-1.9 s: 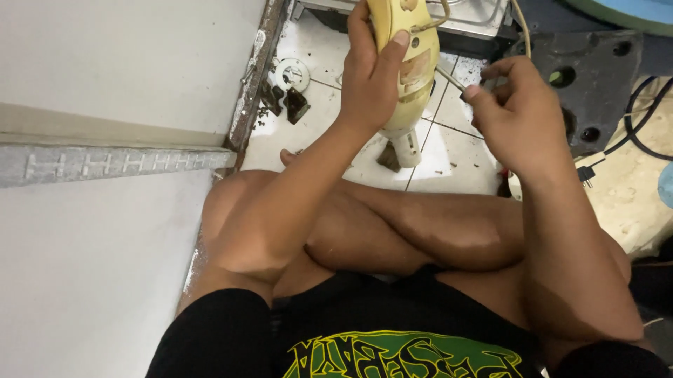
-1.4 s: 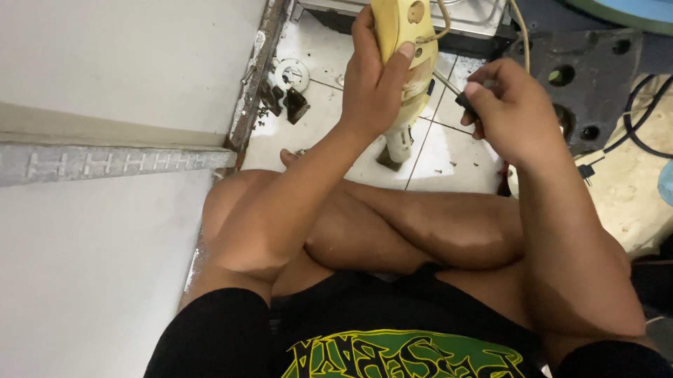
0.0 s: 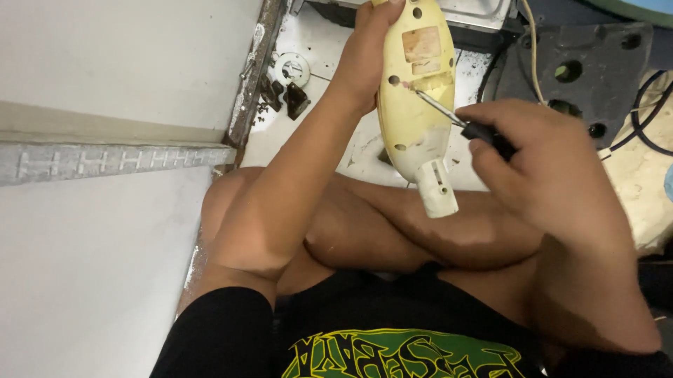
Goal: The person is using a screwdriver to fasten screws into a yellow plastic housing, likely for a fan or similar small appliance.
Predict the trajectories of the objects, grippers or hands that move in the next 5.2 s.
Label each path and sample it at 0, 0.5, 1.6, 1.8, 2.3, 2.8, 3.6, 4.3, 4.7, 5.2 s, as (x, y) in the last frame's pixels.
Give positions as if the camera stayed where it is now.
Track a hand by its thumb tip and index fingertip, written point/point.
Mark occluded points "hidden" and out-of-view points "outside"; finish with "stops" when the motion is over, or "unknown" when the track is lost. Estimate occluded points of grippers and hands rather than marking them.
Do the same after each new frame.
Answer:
yellow plastic fan housing with cord: (417, 69) (423, 78) (390, 59) (392, 52) (386, 49) (421, 89) (440, 109) stops
black-handled screwdriver: (468, 127) (440, 128) (465, 135) (458, 142) (454, 117) (548, 66) (498, 88) (544, 75) (496, 89) (492, 89)
small metal screw: hidden hidden hidden hidden hidden (502, 71) (458, 71) (488, 67) (463, 75) (461, 74)
left hand: (389, 7)/(402, 7) (412, 24)/(405, 1) (376, 8)/(387, 20) (371, 16)/(378, 26) (374, 24)/(384, 32) (415, 35)/(425, 10) (433, 55)/(450, 42) stops
right hand: (482, 151)/(468, 113) (445, 143)/(437, 115) (468, 159)/(476, 143) (465, 167)/(470, 150) (462, 148)/(463, 136) (511, 80)/(520, 69) (459, 85)/(471, 66) (496, 81)/(502, 66) (468, 89)/(471, 70) (464, 86)/(470, 71)

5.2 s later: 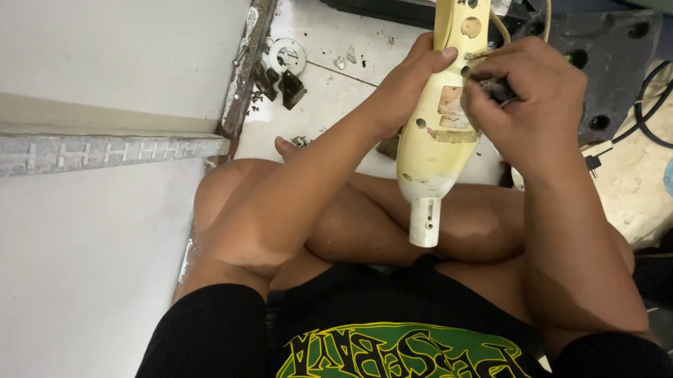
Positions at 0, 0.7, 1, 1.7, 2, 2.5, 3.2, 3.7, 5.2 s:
yellow plastic fan housing with cord: (444, 109) (441, 103) (439, 100) (441, 101) (440, 102) (436, 102) (433, 100) stops
black-handled screwdriver: (501, 90) (533, 98) (504, 98) (492, 91) (495, 93) (494, 90) (489, 95) (489, 88) (481, 76)
left hand: (445, 54)/(458, 42) (433, 46)/(447, 29) (431, 43)/(442, 25) (445, 59)/(437, 18) (445, 61)/(432, 24) (438, 57)/(426, 25) (432, 53)/(429, 19) (418, 38)/(433, 26) (425, 45)/(423, 25)
right hand: (470, 87)/(478, 71) (541, 124)/(551, 80) (517, 122)/(520, 94) (513, 107)/(502, 94) (509, 106)/(512, 85) (493, 106)/(515, 77) (501, 113)/(506, 92) (504, 111)/(502, 90) (494, 95)/(504, 83)

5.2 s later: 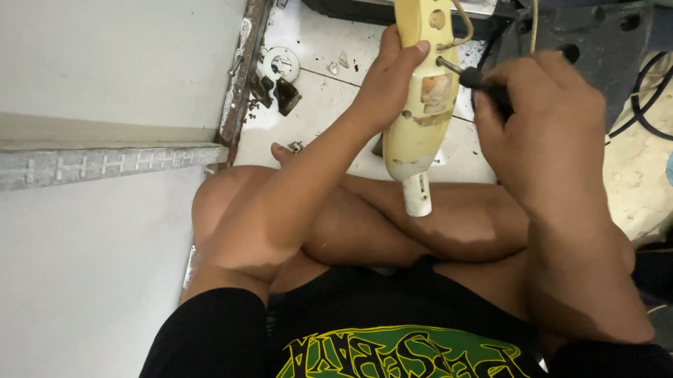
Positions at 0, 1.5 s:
black-handled screwdriver: (472, 78) (470, 96)
right hand: (486, 95)/(495, 83) (484, 117)/(474, 77)

